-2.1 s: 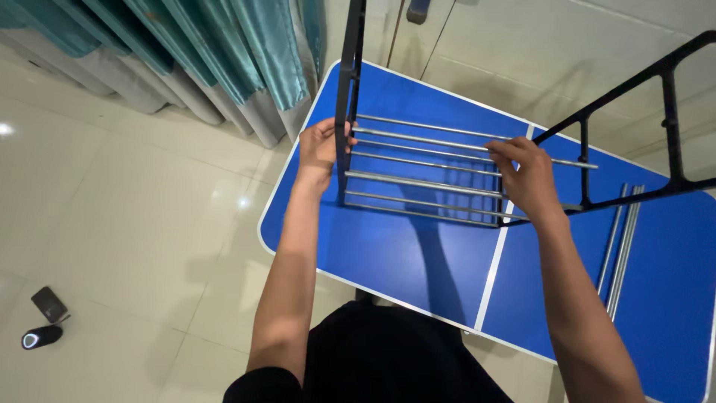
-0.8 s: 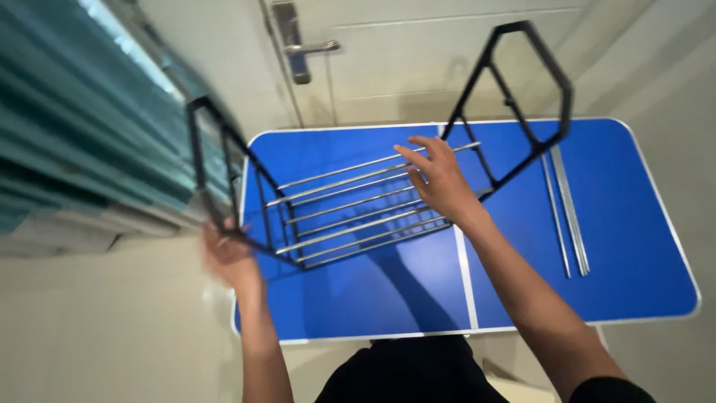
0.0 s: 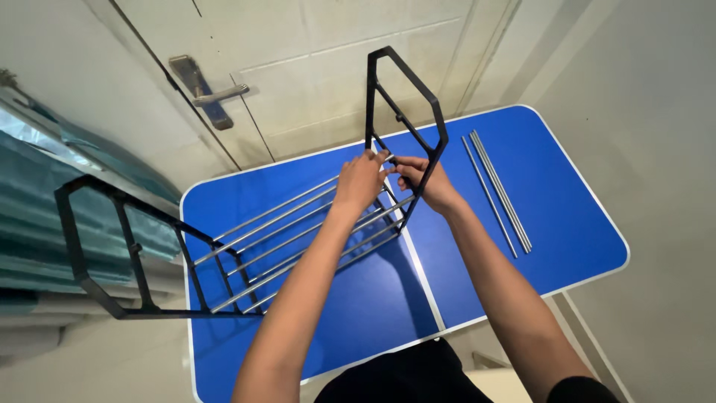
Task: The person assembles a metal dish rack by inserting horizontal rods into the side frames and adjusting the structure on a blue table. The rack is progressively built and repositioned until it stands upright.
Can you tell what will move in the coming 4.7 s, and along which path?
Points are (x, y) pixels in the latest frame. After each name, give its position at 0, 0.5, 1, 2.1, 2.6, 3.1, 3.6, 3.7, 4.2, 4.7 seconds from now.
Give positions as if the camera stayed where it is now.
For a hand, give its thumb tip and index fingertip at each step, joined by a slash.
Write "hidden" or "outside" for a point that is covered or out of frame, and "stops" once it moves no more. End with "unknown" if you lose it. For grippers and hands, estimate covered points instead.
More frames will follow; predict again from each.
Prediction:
black-framed metal rack: (291, 224) (292, 226) (296, 222) (365, 194) (340, 227) (321, 236) (293, 225) (291, 219) (285, 206) (301, 213)
silver metal rod: (489, 197) (489, 197) (489, 197) (499, 184) (462, 189) (404, 168) (396, 132) (407, 97) (415, 86) (412, 133)
left hand: (383, 170)/(386, 152) (379, 168)/(391, 157) (390, 169)/(392, 158) (474, 164)/(432, 151) (415, 250)/(403, 234) (284, 361)/(290, 338) (188, 297)/(180, 328) (171, 285)/(166, 312) (94, 237)/(80, 239) (201, 288)/(201, 285)
right hand: (399, 168)/(393, 161) (404, 165)/(396, 160) (404, 168)/(398, 163) (507, 237)/(509, 219) (485, 236)/(483, 222) (407, 234)/(407, 233) (387, 190)/(387, 181) (384, 166)/(389, 148) (394, 156)/(391, 145) (402, 142)/(396, 137)

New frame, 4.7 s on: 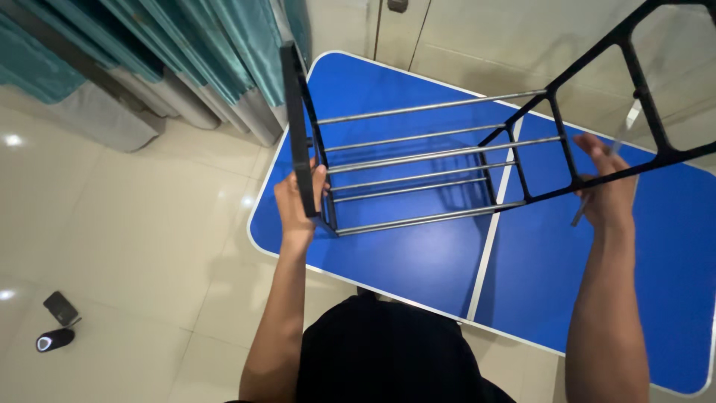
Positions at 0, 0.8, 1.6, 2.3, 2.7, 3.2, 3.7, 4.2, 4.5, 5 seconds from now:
black-framed metal rack: (442, 157) (443, 147) (448, 146) (455, 152) (443, 151) (447, 143) (447, 143) (446, 145) (447, 138) (443, 151)
silver metal rod: (613, 151) (676, 240) (425, 232) (451, 211) (440, 195) (439, 193) (431, 188) (428, 191) (420, 187) (420, 187)
left hand: (322, 168)/(319, 163) (281, 175)/(278, 165) (330, 196)/(321, 179) (337, 194)/(327, 192) (332, 191)/(306, 177) (487, 216)/(514, 199) (478, 202)/(505, 195) (468, 210)/(475, 195) (297, 185)/(274, 163) (301, 139)/(324, 117)
right hand: (590, 152)/(585, 143) (651, 249)/(629, 234) (460, 252)/(462, 244) (489, 221)/(485, 215) (478, 211)/(482, 198) (580, 204)/(580, 195) (579, 204)/(577, 198) (563, 215)/(577, 199) (598, 201)/(609, 181) (596, 179)/(567, 155)

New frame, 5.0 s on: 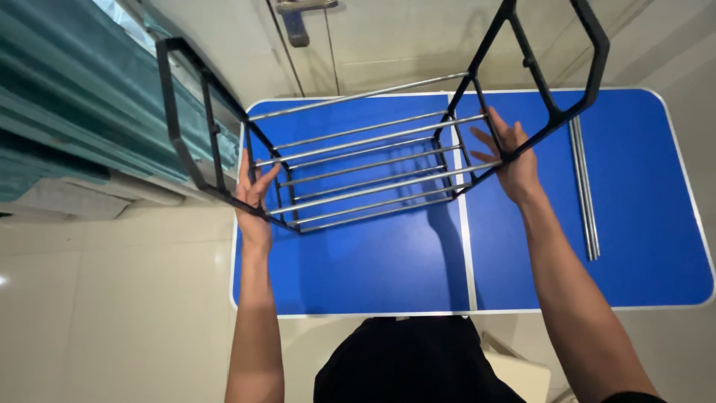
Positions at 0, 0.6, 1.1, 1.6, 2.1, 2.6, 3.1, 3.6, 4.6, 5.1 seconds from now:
black-framed metal rack: (373, 146) (368, 135) (352, 142) (352, 142) (352, 142) (352, 142) (352, 142) (352, 142) (360, 135) (356, 133)
silver metal rod: hidden hidden (589, 170) (603, 169) (567, 186) (501, 250) (412, 256) (335, 185) (338, 191) (359, 164)
left hand: (239, 181)/(258, 154) (251, 193)/(263, 176) (374, 243)/(372, 239) (476, 234)/(474, 230) (504, 240)/(501, 239) (506, 228)/(497, 208) (343, 262)/(336, 242) (201, 225)/(170, 227) (193, 194)/(179, 179) (193, 189)/(183, 185)
right hand: (518, 121)/(490, 109) (480, 144)/(467, 138) (536, 221)/(543, 212) (579, 235)/(589, 228) (554, 247)/(560, 241) (530, 280)/(525, 267) (477, 261)/(470, 253) (424, 206)/(410, 190) (406, 221)/(395, 204) (427, 172)/(416, 166)

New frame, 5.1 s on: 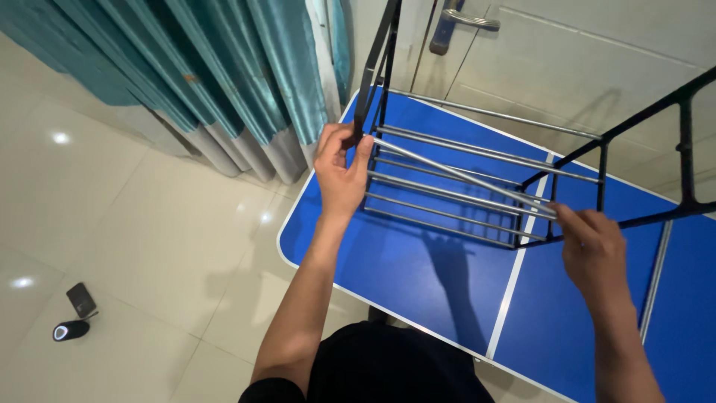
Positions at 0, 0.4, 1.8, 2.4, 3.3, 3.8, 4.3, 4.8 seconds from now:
black-framed metal rack: (481, 159) (485, 160) (469, 161) (467, 159) (458, 161) stops
silver metal rod: (487, 185) (513, 183) (483, 169) (474, 168) (452, 166) stops
silver metal rod: hidden hidden (654, 304) (654, 304) (654, 304) (654, 304) (670, 302) (648, 300)
left hand: (370, 137)/(361, 130) (379, 140)/(366, 135) (555, 192)/(595, 183) (559, 192)/(599, 183) (560, 242)/(569, 236) (546, 321)/(549, 315) (577, 344)/(578, 339) (577, 347)/(576, 340)
right hand: (561, 218)/(552, 209) (586, 199)/(571, 198) (686, 225)/(705, 210) (675, 226)/(694, 207) (609, 257)/(635, 240) (641, 363)/(656, 356) (639, 357)/(648, 356) (631, 361)/(644, 357)

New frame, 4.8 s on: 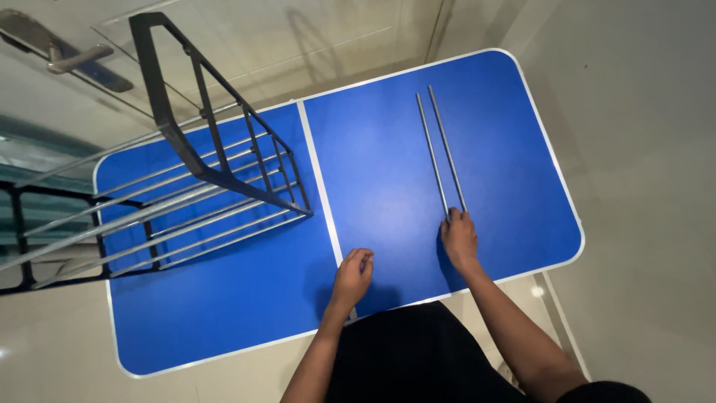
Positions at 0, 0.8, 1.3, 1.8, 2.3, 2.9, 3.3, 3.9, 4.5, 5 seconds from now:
black-framed metal rack: (151, 190) (149, 204) (134, 232) (92, 260) (97, 232) (94, 215) (13, 240) outside outside outside
silver metal rod: (433, 159) (441, 122) (383, 105) (221, 82) (240, 41) (232, 53) (219, 131) (176, 245) (163, 276) (90, 250)
left hand: (370, 259)/(371, 253) (230, 190)/(167, 195) (158, 306)/(128, 294) outside outside outside outside outside outside outside
right hand: (444, 223)/(451, 211) (421, 219)/(426, 206) (381, 208)/(374, 205) (252, 217)/(243, 211) (238, 173)/(233, 164) (201, 136)/(205, 120) (193, 171)/(199, 150) (222, 253)/(214, 251) (213, 266)/(200, 264) (128, 232)/(105, 235)

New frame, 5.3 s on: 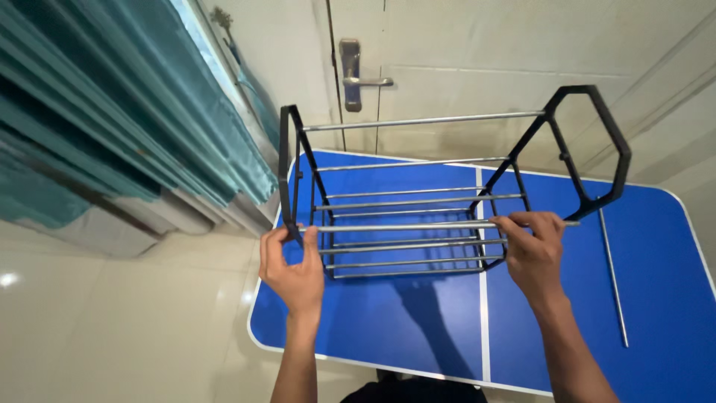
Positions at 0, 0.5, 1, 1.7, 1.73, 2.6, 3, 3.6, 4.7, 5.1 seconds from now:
black-framed metal rack: (420, 201) (417, 201) (415, 202) (416, 205) (416, 205) (413, 206) (411, 213) stops
silver metal rod: (439, 226) (435, 223) (434, 218) (427, 222) (428, 223) (414, 220) (415, 227) stops
silver metal rod: (614, 274) (614, 274) (614, 274) (614, 274) (614, 274) (614, 274) (614, 274) (625, 274) (588, 298) (524, 295)
left hand: (307, 224)/(296, 228) (311, 232)/(291, 218) (294, 226)/(283, 216) (456, 235)/(468, 214) (453, 234)/(467, 214) (451, 225)/(460, 214) (473, 268)/(477, 265) (519, 321)/(521, 312) (624, 271)/(623, 260) (492, 296)/(461, 274)
right hand: (508, 226)/(496, 220) (504, 225)/(492, 218) (508, 225)/(520, 211) (583, 223)/(590, 201) (582, 222)/(589, 201) (558, 225)/(574, 204) (537, 265)/(548, 246) (617, 349)/(637, 344) (613, 331)/(609, 325) (602, 296)/(595, 291)

